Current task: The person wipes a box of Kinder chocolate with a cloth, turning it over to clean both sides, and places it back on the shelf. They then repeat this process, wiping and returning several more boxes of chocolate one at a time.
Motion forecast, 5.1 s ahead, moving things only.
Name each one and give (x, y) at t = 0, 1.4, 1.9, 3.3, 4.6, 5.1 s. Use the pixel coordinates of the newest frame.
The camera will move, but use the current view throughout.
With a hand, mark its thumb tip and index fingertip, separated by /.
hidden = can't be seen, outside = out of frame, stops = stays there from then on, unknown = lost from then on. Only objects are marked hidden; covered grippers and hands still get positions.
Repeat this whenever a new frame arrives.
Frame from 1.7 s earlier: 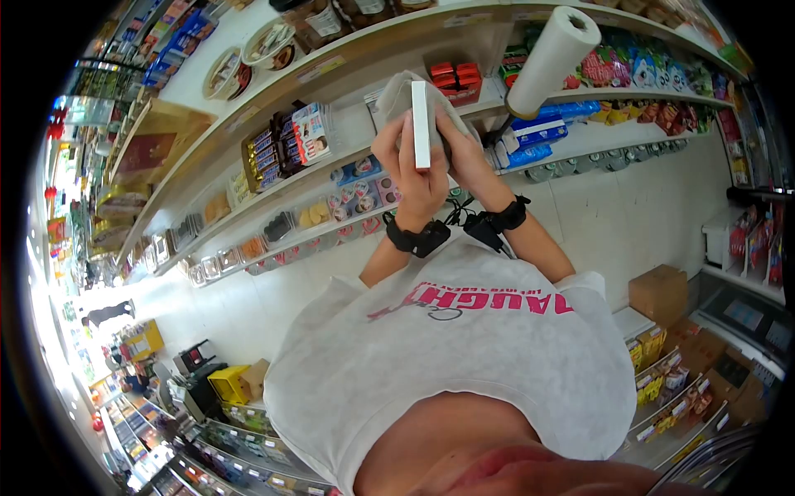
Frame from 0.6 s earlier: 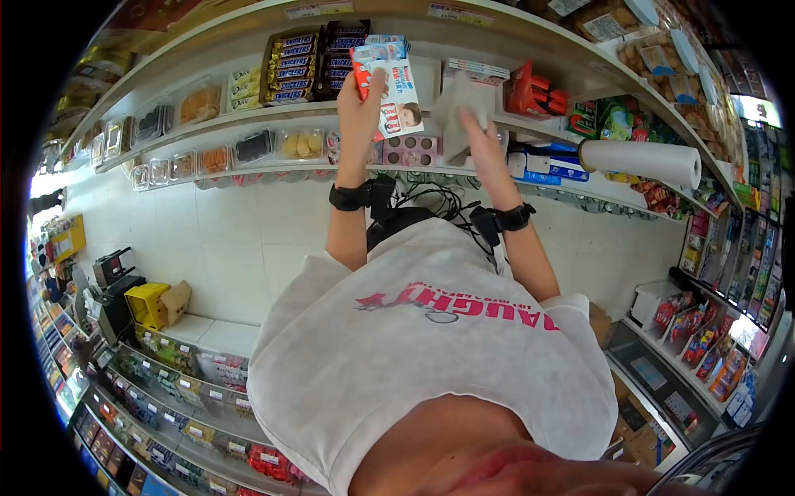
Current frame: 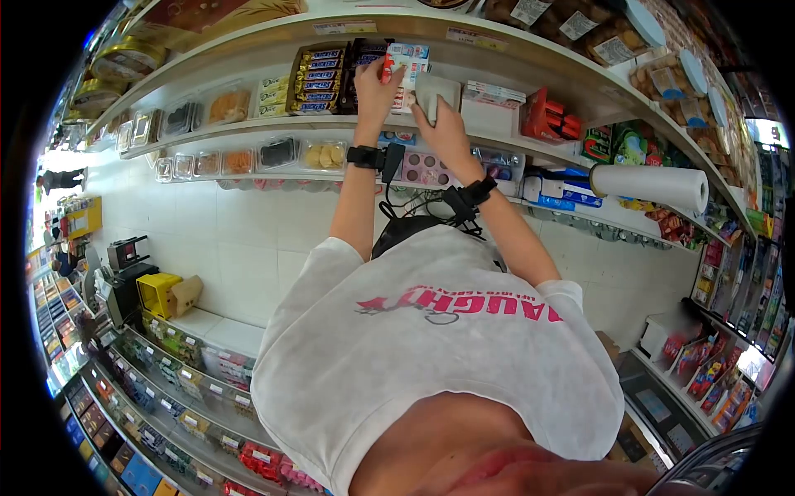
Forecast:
grey cloth: (435, 93) (514, 132) (514, 121) (522, 176) (631, 197) (650, 210)
Kinder chocolate box: (493, 97) (493, 97) (496, 96) (499, 143) (615, 195) (631, 210)
left hand: (406, 71)/(386, 59) (477, 102)/(474, 95) (483, 102)/(476, 90) (502, 125)/(499, 111) (611, 209)/(612, 194) (619, 220)/(627, 201)
right hand: (414, 107)/(424, 100) (516, 116)/(515, 111) (517, 113)/(518, 104) (515, 152)/(510, 146) (654, 202)/(640, 178) (669, 229)/(656, 204)

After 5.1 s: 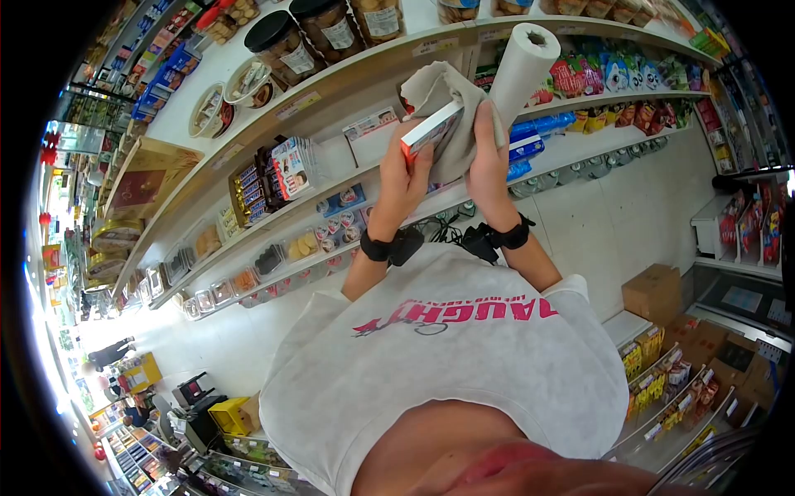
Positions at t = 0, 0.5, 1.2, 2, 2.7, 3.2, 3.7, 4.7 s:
grey cloth: (452, 109) (437, 112) (428, 144) (391, 132) (394, 153) (417, 170) (398, 146) (444, 140)
Kinder chocolate box: (431, 128) (428, 155) (387, 134) (378, 141) (376, 154) (377, 131) (385, 136) (378, 135)
left hand: (431, 146)/(425, 124) (432, 162)/(422, 138) (385, 145)/(370, 132) (364, 135)/(380, 105) (355, 129)/(390, 116) (357, 126)/(378, 116) (358, 121)/(397, 110) (350, 127)/(361, 119)
right hand: (488, 105)/(462, 98) (453, 126)/(445, 111) (424, 129)/(418, 113) (389, 156)/(396, 113) (391, 150)/(390, 112) (412, 161)/(411, 136) (414, 177)/(402, 138) (459, 127)/(447, 120)

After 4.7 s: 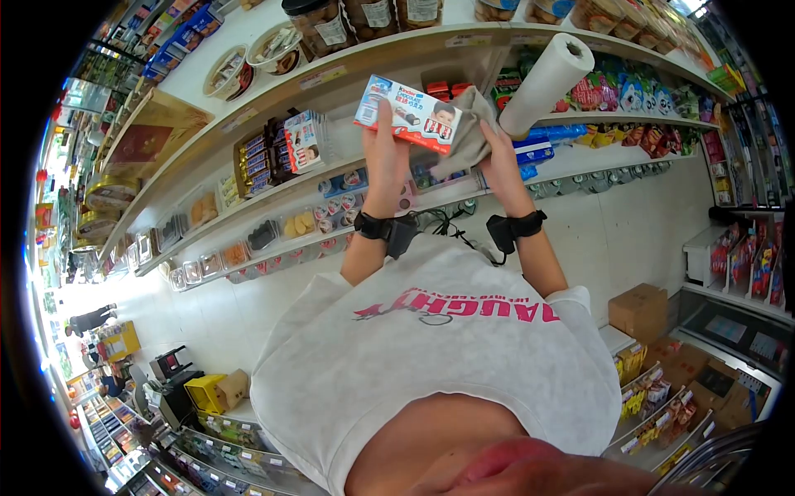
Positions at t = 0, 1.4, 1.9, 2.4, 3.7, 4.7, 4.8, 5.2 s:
grey cloth: (470, 131) (430, 110) (389, 110) (316, 143) (396, 129) (396, 123) (399, 123) (408, 123)
Kinder chocolate box: (409, 115) (384, 120) (372, 131) (299, 131) (302, 139) stops
left hand: (382, 103)/(393, 97) (364, 107)/(366, 103) (362, 142)/(352, 127) (286, 142)/(284, 136) (311, 117)/(316, 113) (365, 113)/(356, 107) (363, 109)/(355, 104) (357, 100)/(352, 97)
right hand: (486, 121)/(474, 112) (435, 122)/(434, 113) (382, 108)/(388, 103) (315, 158)/(326, 140) (393, 121)/(399, 112) (396, 117)/(410, 98) (398, 116)/(413, 98) (413, 112)/(414, 105)

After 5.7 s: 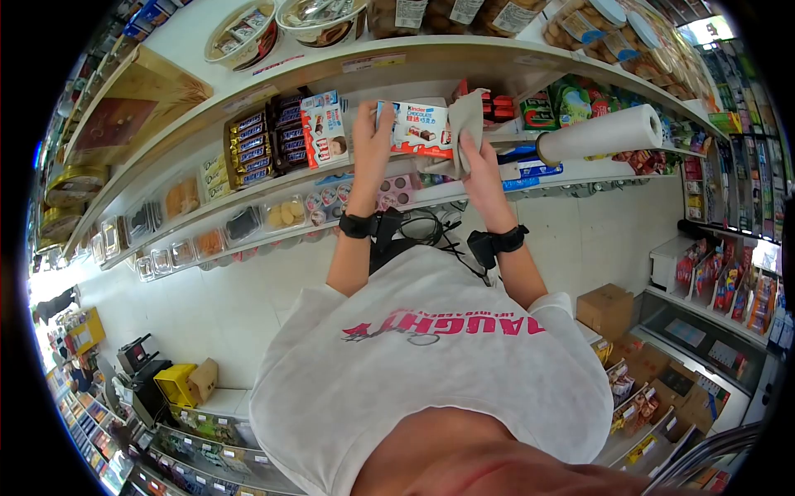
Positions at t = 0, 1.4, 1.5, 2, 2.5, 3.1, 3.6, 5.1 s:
grey cloth: (463, 129) (556, 183) (575, 173) (584, 201) (617, 201) (609, 204) (542, 244) (566, 202)
Kinder chocolate box: (417, 129) (550, 175) (545, 178) (551, 243) (578, 208) (572, 200) (539, 196) (556, 220)
left hand: (391, 107)/(389, 106) (561, 185)/(550, 140) (555, 187)/(549, 144) (560, 241)/(567, 209) (581, 194)/(581, 191) (581, 189)/(568, 172) (529, 165)/(552, 178) (553, 175)/(574, 180)
right hand: (466, 133)/(457, 125) (560, 198)/(565, 171) (572, 191)/(566, 174) (588, 223)/(582, 196) (615, 213)/(606, 195) (608, 218)/(605, 197) (546, 263)/(564, 233) (567, 221)/(577, 194)

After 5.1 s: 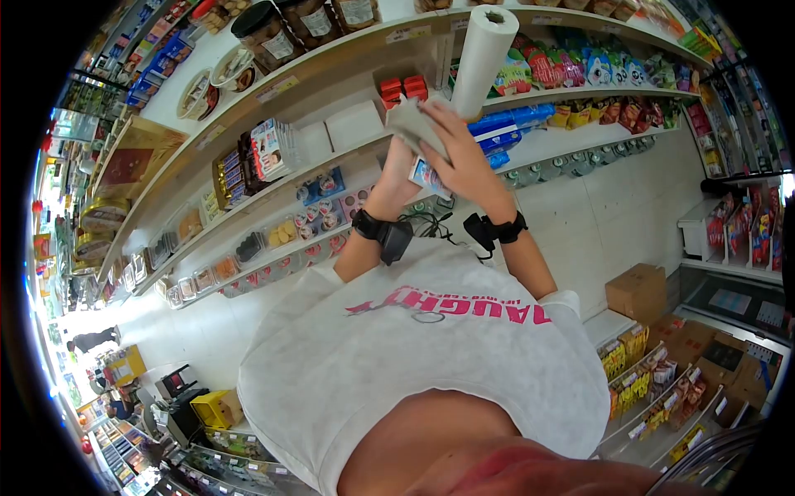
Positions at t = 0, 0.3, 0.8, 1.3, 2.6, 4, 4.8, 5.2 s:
grey cloth: (414, 128) (411, 149) (443, 128) (478, 130) (410, 140) (497, 141) (466, 107) (451, 93)
Kinder chocolate box: (431, 155) (436, 132) (412, 120) (422, 136) (340, 155) (341, 121) (349, 120) (362, 129)
left hand: (395, 111)/(439, 111) (397, 110)/(430, 111) (399, 105)/(410, 98) (414, 121)/(416, 110) (312, 150)/(323, 146) (320, 119)/(319, 121) (328, 113)/(328, 116) (348, 118)/(349, 121)
right hand: (424, 146)/(425, 117) (421, 168)/(419, 137) (439, 145)/(437, 134) (481, 137)/(481, 130) (369, 135)/(373, 134) (499, 138)/(505, 135) (551, 99)/(541, 103) (389, 114)/(384, 86)

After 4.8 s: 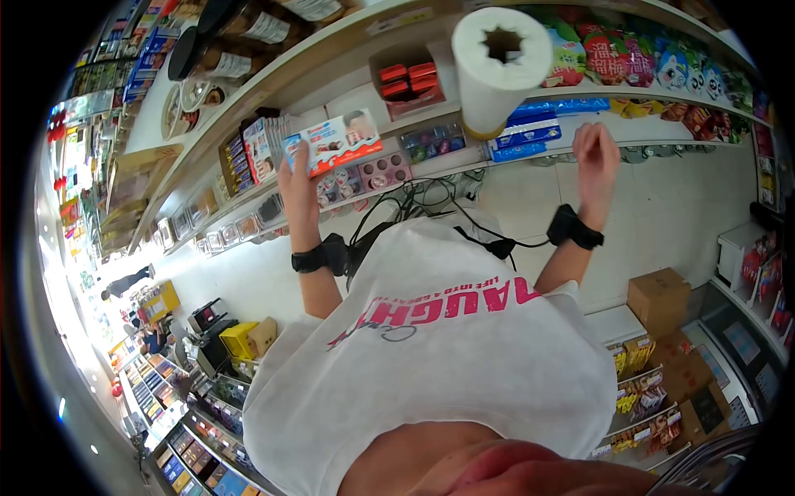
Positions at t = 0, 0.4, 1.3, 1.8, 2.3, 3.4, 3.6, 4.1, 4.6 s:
grey cloth: (494, 98) (477, 78) stops
Kinder chocolate box: (332, 143) (343, 162) (328, 102) (338, 100) (340, 97) (349, 95) stops
left hand: (302, 146)/(307, 141) (321, 158)/(328, 153) (372, 147)/(368, 124) (363, 165)/(363, 132) (365, 169)/(359, 130) (369, 169)/(360, 129) (339, 151)/(334, 129) (279, 153)/(239, 151) (268, 156)/(250, 147)
right hand: (600, 139)/(584, 142) (353, 182)/(346, 137) (335, 100)/(326, 92) (346, 95)/(338, 92) (349, 92)/(336, 84) (360, 141)/(360, 132) (369, 143)/(362, 131) (368, 145)/(363, 134) (333, 163)/(333, 150)

